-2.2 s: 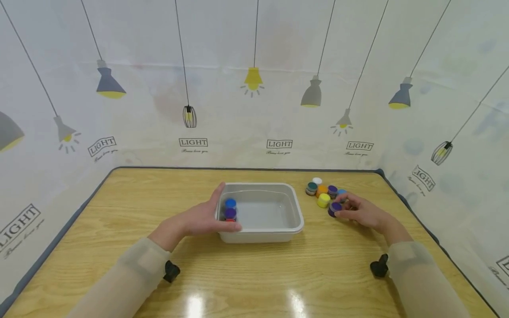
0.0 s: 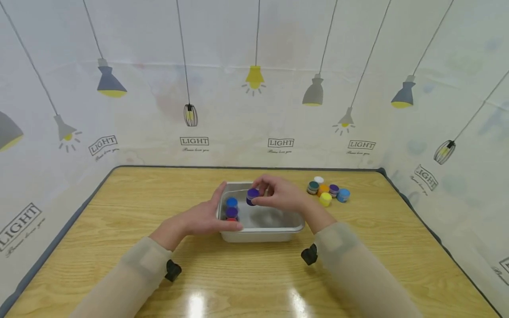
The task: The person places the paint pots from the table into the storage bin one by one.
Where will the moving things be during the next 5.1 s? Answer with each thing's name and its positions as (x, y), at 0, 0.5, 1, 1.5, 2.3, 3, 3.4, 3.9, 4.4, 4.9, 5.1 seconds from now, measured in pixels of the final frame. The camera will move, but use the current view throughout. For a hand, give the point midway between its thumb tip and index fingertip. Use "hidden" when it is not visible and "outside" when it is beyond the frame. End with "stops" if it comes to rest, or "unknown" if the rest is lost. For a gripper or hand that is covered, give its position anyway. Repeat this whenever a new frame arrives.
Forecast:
purple paint pot: (252, 197) (246, 200) (247, 206) stops
right hand: (253, 194) (248, 197) (247, 203) (246, 201) (246, 201) (246, 195) (259, 186) (297, 181) (324, 194) (330, 196) (328, 195)

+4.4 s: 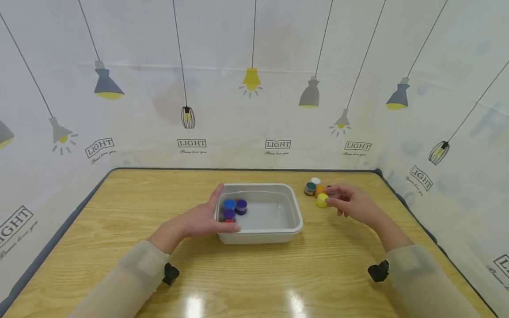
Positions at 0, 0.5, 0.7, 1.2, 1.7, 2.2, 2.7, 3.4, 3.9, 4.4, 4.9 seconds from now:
yellow paint pot: (322, 201) (322, 201) (322, 201) (321, 202) (317, 204) (316, 205) (314, 197) (284, 195) (263, 200) (248, 202) (243, 207)
right hand: (321, 195) (327, 197) (326, 196) (322, 198) (319, 199) (315, 203) (313, 195) (286, 194) (266, 198) (251, 201) (246, 205)

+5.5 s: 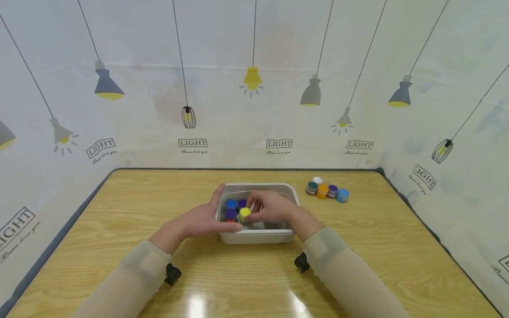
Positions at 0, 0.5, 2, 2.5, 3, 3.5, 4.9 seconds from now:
right hand: (248, 212) (247, 213) (245, 212) (248, 201) (278, 188) (319, 186) (342, 189)

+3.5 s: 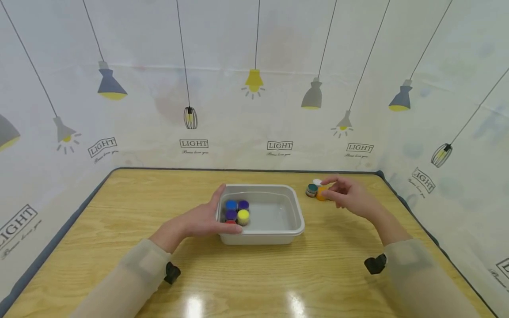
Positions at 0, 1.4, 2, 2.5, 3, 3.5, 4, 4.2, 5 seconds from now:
light blue paint pot: (342, 197) (342, 197) (341, 198) (342, 204) (329, 201) (307, 201) (281, 210) (272, 213) (244, 214)
right hand: (319, 188) (341, 191) (339, 194) (338, 199) (327, 198) (306, 200) (282, 209) (273, 211) (247, 210)

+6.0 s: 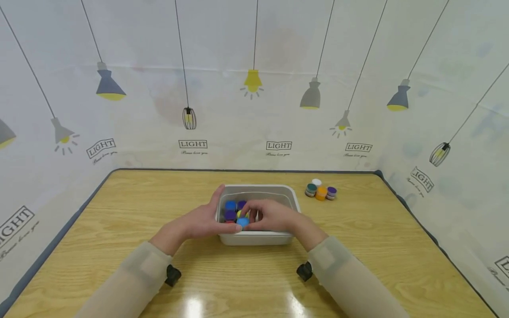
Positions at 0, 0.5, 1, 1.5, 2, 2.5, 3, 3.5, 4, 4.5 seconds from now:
right hand: (245, 220) (246, 222) (244, 222) (244, 222) (244, 221) (244, 213) (264, 194) (299, 186) (323, 192) (334, 191)

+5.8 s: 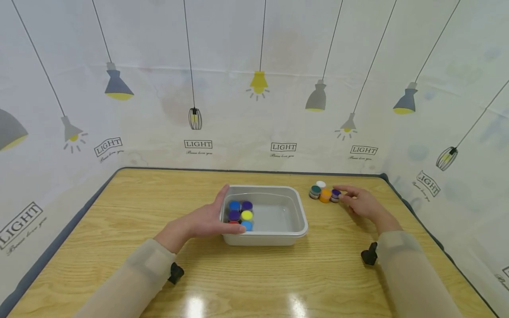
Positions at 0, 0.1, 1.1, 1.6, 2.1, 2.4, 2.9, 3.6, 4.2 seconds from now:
purple paint pot with white label: (336, 195) (336, 196) (341, 200) (333, 197) (313, 191) (298, 191) (276, 194) (263, 200) (262, 208)
right hand: (332, 190) (333, 190) (337, 196) (330, 194) (311, 188) (298, 190) (275, 192) (264, 198) (262, 205)

